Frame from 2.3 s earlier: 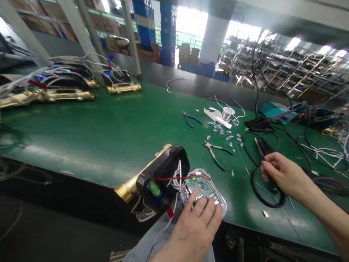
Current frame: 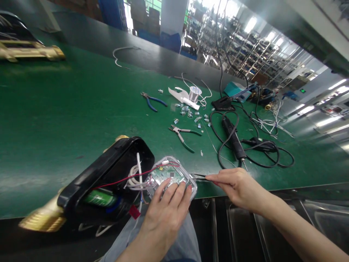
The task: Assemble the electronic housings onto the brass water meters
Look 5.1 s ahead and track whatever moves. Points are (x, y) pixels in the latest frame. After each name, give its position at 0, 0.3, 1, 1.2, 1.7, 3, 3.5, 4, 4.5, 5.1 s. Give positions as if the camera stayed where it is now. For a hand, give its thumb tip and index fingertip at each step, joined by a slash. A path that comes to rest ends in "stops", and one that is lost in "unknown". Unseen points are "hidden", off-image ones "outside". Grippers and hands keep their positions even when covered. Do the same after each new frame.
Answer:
black tweezers: (201, 177) (201, 177) (201, 177) (201, 178) (202, 180) (205, 168) (211, 151) stops
clear cover with green circuit board: (171, 180) (172, 179) (173, 179) (172, 179) (173, 179) (175, 184) (173, 200) (168, 224) (179, 245) outside
white rubber gasket: (172, 180) (172, 180) (173, 179) (171, 179) (172, 180) (179, 180) (165, 188) (152, 199) (135, 202) (124, 219)
left hand: (189, 201)/(192, 189) (189, 201)/(192, 188) (190, 200)/(192, 188) (190, 200)/(192, 188) (190, 201)/(193, 189) (181, 207)/(189, 203) (161, 224)/(167, 215) (125, 246)/(143, 240) (96, 232)/(114, 212) (125, 179)/(136, 191)
right hand: (215, 185)/(203, 183) (216, 191)/(201, 184) (220, 188)/(205, 182) (220, 189)/(204, 181) (218, 187)/(205, 181) (213, 170)/(210, 176) (198, 154)/(196, 149) (183, 176)/(158, 184) (182, 208)/(160, 176) (179, 223)/(163, 182)

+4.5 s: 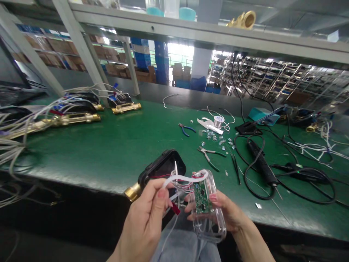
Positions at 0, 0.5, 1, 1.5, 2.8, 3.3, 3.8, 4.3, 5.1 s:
clear cover with green circuit board: (206, 205) (204, 220) (194, 216) (189, 213) (144, 224) stops
white rubber gasket: (182, 185) (180, 186) (178, 187) (159, 178) (160, 181) (166, 175) (165, 180) (165, 179) (168, 177)
brass water meter with black housing: (161, 172) (161, 172) (161, 172) (161, 172) (161, 182) (166, 177) (165, 178) (165, 178) (167, 177)
left hand: (166, 193)/(171, 189) (182, 165)/(183, 177) (165, 182)/(168, 182) (128, 180)/(143, 185) (148, 181)/(143, 168) (152, 164)/(155, 155) (147, 170)/(148, 169) (149, 165)/(148, 167) (145, 163)/(152, 159)
right hand: (209, 201)/(192, 181) (206, 207)/(195, 183) (202, 202)/(192, 185) (200, 201)/(193, 184) (178, 159)/(178, 160) (188, 168)/(190, 171) (188, 166)/(187, 163) (188, 163)/(188, 164) (187, 159)/(189, 158)

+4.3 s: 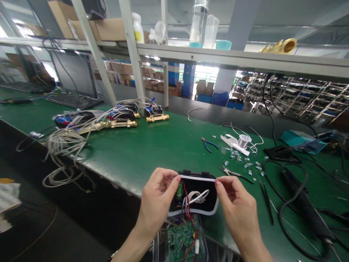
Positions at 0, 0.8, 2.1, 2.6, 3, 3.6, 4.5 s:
clear cover with green circuit board: (183, 241) (183, 241) (183, 241) (183, 241) (183, 241) (187, 251) hidden
left hand: (179, 177)/(177, 178) (176, 174)/(181, 171) (177, 176)/(184, 172) (173, 187)/(172, 174) (176, 203)/(176, 182) (151, 250)/(167, 243) (173, 156)/(174, 166)
right hand: (217, 183)/(215, 184) (215, 178)/(216, 177) (216, 193)/(210, 190) (213, 198)/(208, 189) (211, 209)/(208, 192) (207, 210)/(205, 195) unknown

